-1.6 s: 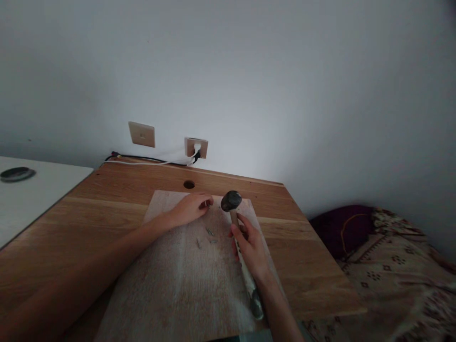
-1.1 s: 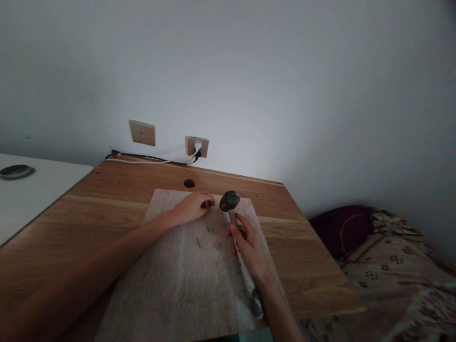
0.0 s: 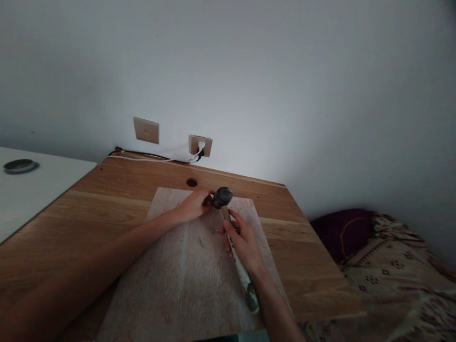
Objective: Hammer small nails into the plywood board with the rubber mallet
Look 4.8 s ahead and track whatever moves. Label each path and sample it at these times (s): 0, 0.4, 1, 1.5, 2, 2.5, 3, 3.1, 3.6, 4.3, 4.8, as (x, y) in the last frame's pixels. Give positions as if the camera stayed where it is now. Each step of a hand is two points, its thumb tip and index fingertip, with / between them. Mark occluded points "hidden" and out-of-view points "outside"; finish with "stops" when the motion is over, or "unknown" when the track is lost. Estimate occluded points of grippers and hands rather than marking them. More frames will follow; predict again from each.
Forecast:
rubber mallet with white handle: (232, 242) (241, 243) (241, 242) (240, 243) (238, 243) (235, 244) (224, 239) (223, 238) (232, 241) (247, 237) (243, 239)
small metal nail: hidden hidden (217, 205) (206, 202) (206, 202) (206, 202) (204, 202) (203, 201) (204, 205) stops
small metal nail: hidden hidden hidden (216, 231) (216, 231) (216, 231) hidden hidden hidden hidden (197, 202)
left hand: (213, 209)/(218, 199) (207, 227)/(215, 222) (211, 210)/(217, 212) (202, 204)/(206, 204) (201, 204)/(205, 205) (201, 206)/(206, 207) (201, 207)/(208, 196) (202, 207)/(208, 196) (200, 207)/(207, 199) (224, 233)/(228, 237) (195, 206)/(199, 207)
right hand: (222, 220)/(221, 210) (234, 218)/(233, 210) (236, 217)/(233, 211) (234, 217)/(231, 211) (232, 219)/(229, 212) (228, 220)/(226, 212) (215, 216)/(214, 206) (214, 217)/(213, 207) (223, 217)/(221, 208) (242, 210)/(240, 209) (236, 212)/(234, 210)

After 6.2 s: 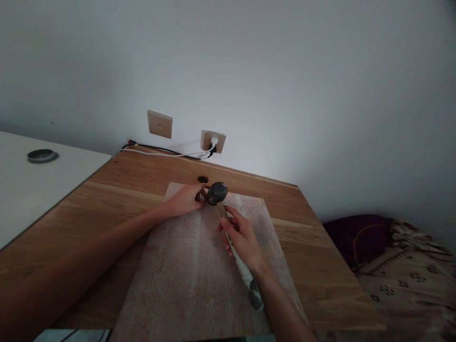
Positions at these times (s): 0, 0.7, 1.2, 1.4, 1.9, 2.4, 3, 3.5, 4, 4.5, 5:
rubber mallet with white handle: (230, 239) (248, 234) (245, 235) (243, 237) (235, 234) (225, 234) (220, 237) (227, 232) (236, 231) (232, 233) (215, 236)
small metal nail: hidden (232, 227) (202, 195) (200, 196) (203, 197) (202, 197) (199, 196) (199, 198) stops
small metal nail: (214, 241) (214, 241) (214, 241) (214, 241) (214, 241) (214, 241) (214, 241) (214, 241) (200, 215) (191, 195) (191, 197)
left hand: (204, 203)/(213, 191) (224, 230)/(225, 231) (200, 198)/(202, 199) (198, 199)/(199, 199) (200, 199)/(201, 200) (199, 200)/(200, 199) (199, 200)/(205, 188) (200, 200)/(204, 193) (216, 242)/(220, 247) (190, 198)/(191, 199) (190, 199)/(195, 194)
right hand: (219, 218)/(218, 207) (243, 208)/(240, 204) (240, 209)/(237, 203) (238, 210)/(235, 204) (229, 212)/(226, 206) (217, 210)/(215, 201) (210, 216)/(208, 205) (221, 210)/(219, 200) (230, 207)/(228, 200) (227, 209)/(224, 201) (204, 213)/(203, 203)

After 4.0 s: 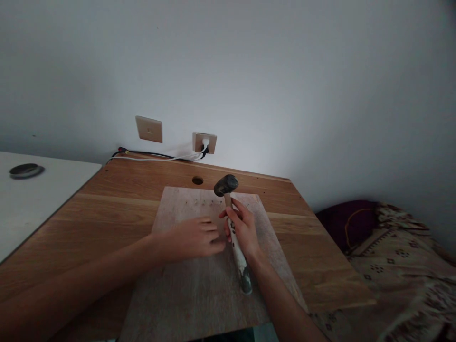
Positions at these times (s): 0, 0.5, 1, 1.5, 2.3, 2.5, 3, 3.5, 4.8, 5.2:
rubber mallet with white handle: (233, 229) (230, 231) (214, 236) (209, 236) (236, 257) (254, 254) stops
plywood board: (211, 252) (211, 252) (211, 252) (211, 252) (211, 252) (211, 252) (259, 246) (287, 238) (230, 252) (230, 252)
small metal nail: (198, 217) (186, 198) (187, 200) (183, 201) (186, 201) (186, 201) hidden hidden hidden hidden
left hand: (215, 241)/(219, 246) (186, 201)/(187, 202) (186, 202)/(191, 196) (183, 202)/(191, 187) (182, 209)/(187, 189) (151, 235)/(174, 194) (207, 234)/(215, 196) (258, 241)/(262, 224) (200, 201)/(202, 203) (204, 183)/(204, 183)
right hand: (226, 206)/(223, 200) (222, 208)/(220, 201) (201, 214)/(200, 205) (195, 218)/(193, 207) (247, 249)/(240, 238) (266, 263)/(262, 250) (309, 258)/(304, 251) (348, 265)/(349, 256) (256, 196)/(256, 198) (251, 192)/(254, 199)

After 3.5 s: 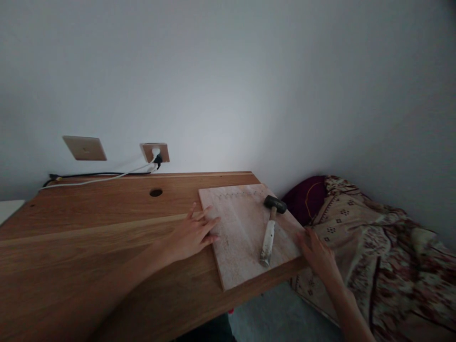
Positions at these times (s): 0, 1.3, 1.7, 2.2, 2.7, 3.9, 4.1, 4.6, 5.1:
plywood board: (248, 228) (192, 258) stops
bunch of small nails: hidden hidden hidden hidden hidden hidden hidden (161, 217) (148, 217)
left hand: (218, 239)/(222, 222) (157, 215)/(160, 216) (155, 195)/(157, 196) (168, 212)/(169, 215) (164, 196)/(164, 203) (178, 193)/(172, 199) (163, 192)/(160, 197) (169, 202)/(170, 199) (159, 198)/(165, 196)
right hand: (300, 237)/(302, 229) (216, 196)/(216, 198) (210, 194)/(214, 199) (220, 179)/(215, 189) (202, 195)/(204, 199) (182, 201)/(189, 209) (185, 209)/(185, 210) (155, 198)/(163, 196) (187, 181)/(182, 183)

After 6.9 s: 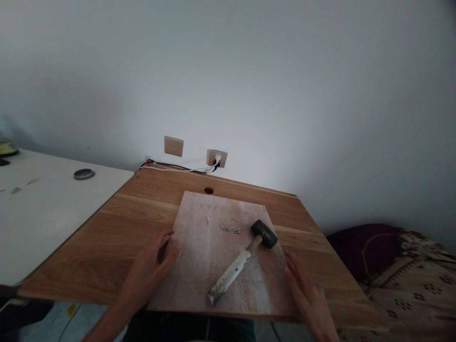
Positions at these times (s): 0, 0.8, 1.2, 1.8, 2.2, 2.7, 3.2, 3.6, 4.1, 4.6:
rubber mallet with white handle: (245, 256) (245, 256) (245, 256) (245, 256) (245, 256) (260, 266) (286, 265) stops
plywood board: (223, 247) (140, 232) (156, 234) (225, 251) stops
left hand: (177, 243)/(176, 235) (84, 217)/(78, 217) (108, 220)/(100, 217) (165, 237)/(174, 235) (204, 233)/(216, 233) (230, 225)/(230, 226) (228, 226)/(231, 228) (231, 224)/(235, 228) (227, 208)/(242, 201) (238, 219)/(239, 211)
right hand: (286, 269)/(283, 254) (200, 262)/(202, 239) (216, 257)/(213, 244) (290, 265)/(287, 261) (274, 258)/(270, 252) (254, 250)/(255, 260) (273, 250)/(277, 249) (274, 247)/(275, 234) (276, 246)/(271, 240) (276, 246)/(272, 240)

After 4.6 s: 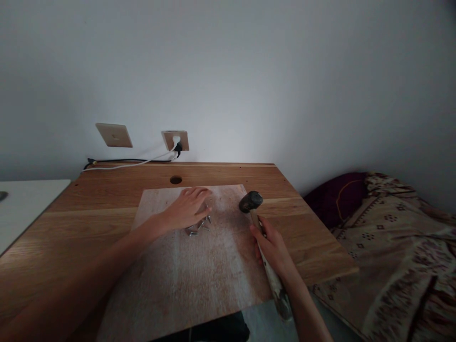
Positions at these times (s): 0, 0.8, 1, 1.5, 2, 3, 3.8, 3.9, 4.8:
rubber mallet with white handle: (261, 246) (264, 244) (260, 239) (261, 238) (251, 228) (248, 229) (249, 230) stops
left hand: (208, 207)/(210, 197) (225, 195)/(229, 193) (228, 196)/(231, 196) (229, 198)/(231, 198) (229, 199)/(234, 191) (227, 199)/(233, 189) (227, 198)/(232, 189) (223, 199)/(225, 194) (218, 197)/(221, 196)
right hand: (251, 225)/(249, 219) (249, 221)/(249, 223) (248, 218)/(246, 218) (246, 215)/(248, 218) (244, 208)/(242, 210) (239, 211)/(240, 214) (239, 211)/(239, 212) (241, 209)/(241, 210) (242, 208)/(243, 212)

